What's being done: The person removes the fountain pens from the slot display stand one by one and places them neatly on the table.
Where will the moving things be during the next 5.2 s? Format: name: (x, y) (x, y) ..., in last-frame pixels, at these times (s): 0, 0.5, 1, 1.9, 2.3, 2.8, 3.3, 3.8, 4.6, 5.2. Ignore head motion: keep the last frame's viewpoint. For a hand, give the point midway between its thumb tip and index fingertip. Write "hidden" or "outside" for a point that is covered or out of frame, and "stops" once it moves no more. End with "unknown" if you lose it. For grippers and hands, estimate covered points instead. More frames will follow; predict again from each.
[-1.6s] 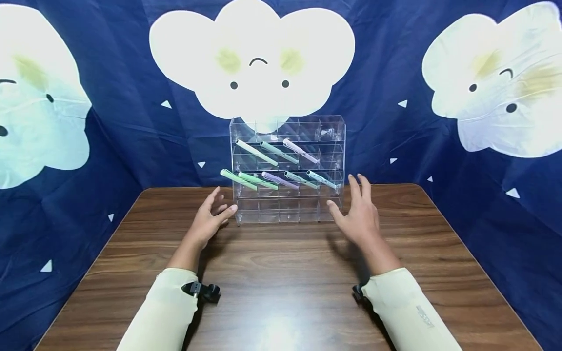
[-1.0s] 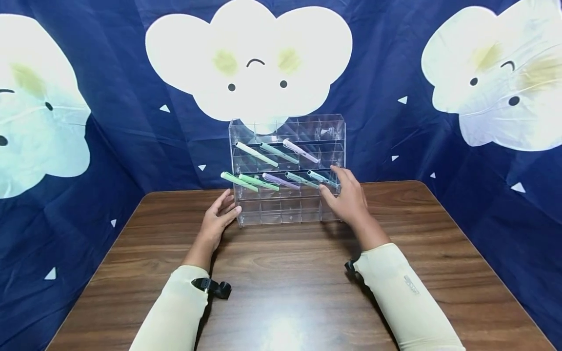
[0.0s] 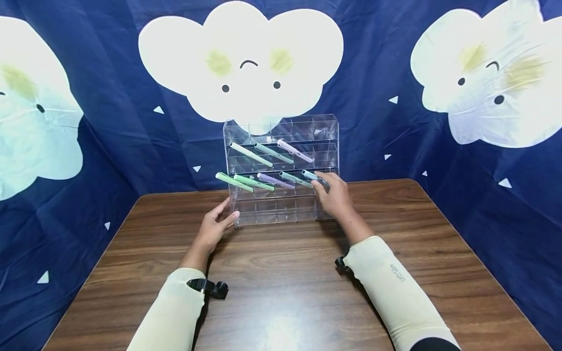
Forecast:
pale blue fountain pen: (316, 179) (316, 179) (318, 177) (315, 164) (310, 168) (294, 190) (270, 217) (257, 235) (246, 255) (248, 259)
right hand: (307, 176) (308, 176) (308, 174) (305, 161) (301, 167) (287, 172) (259, 198) (244, 217) (233, 239) (235, 246)

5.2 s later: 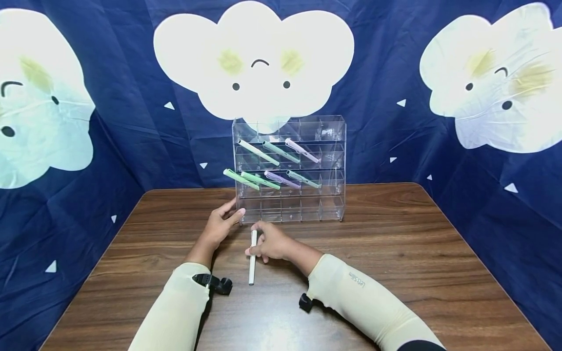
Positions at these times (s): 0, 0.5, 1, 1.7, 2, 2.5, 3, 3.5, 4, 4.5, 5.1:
right hand: (240, 243) (240, 245) (240, 242) (252, 234) (260, 227) (275, 220) (289, 196) (294, 180) (292, 179) stops

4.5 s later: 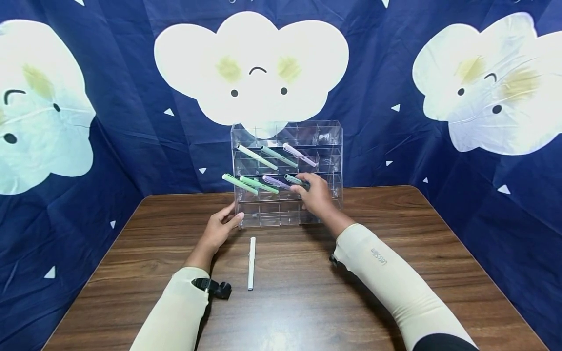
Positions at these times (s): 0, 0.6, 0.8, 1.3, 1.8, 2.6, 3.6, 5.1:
teal fountain pen: (299, 182) (301, 181) (301, 180) (300, 175) (305, 164) (299, 184) (287, 227) (278, 252)
right hand: (286, 181) (287, 180) (287, 179) (286, 174) (289, 162) (287, 183) (268, 208) (262, 236)

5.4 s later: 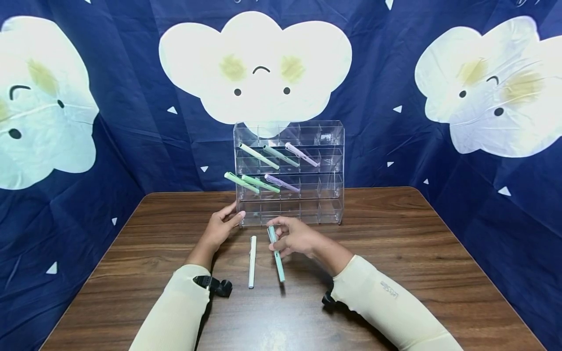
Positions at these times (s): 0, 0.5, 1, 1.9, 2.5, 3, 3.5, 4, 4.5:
teal fountain pen: (277, 253) (270, 258) (266, 259) (262, 261) stops
right hand: (260, 238) (255, 243) (252, 245) (250, 248) (249, 247) (249, 246) (252, 244) (258, 238) (264, 223)

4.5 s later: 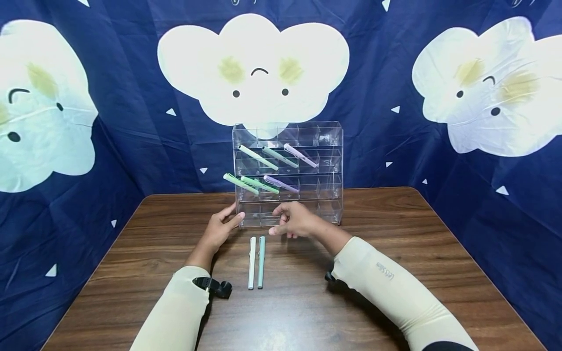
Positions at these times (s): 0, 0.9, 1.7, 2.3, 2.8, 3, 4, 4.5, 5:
purple fountain pen: (281, 183) (281, 183) (281, 183) (281, 183) (279, 184) (280, 184) (280, 171) (278, 174) (270, 195)
right hand: (263, 224) (274, 189) (270, 185) (267, 185) (267, 185) (267, 184) (266, 170) (263, 172) (258, 197)

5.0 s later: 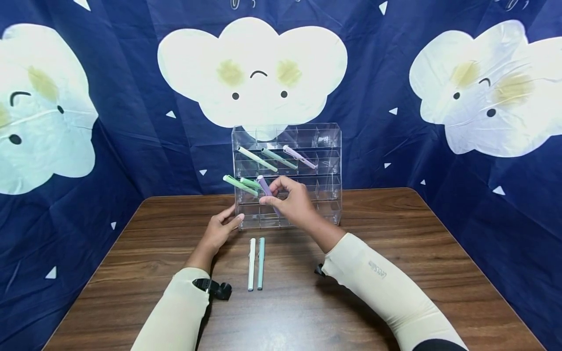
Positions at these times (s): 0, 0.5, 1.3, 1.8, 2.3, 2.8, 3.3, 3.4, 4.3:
purple fountain pen: (270, 196) (270, 216) (272, 234) (272, 246) (272, 256) (271, 259) stops
right hand: (257, 198) (257, 209) (257, 217) (259, 230) (259, 241) (259, 246) stops

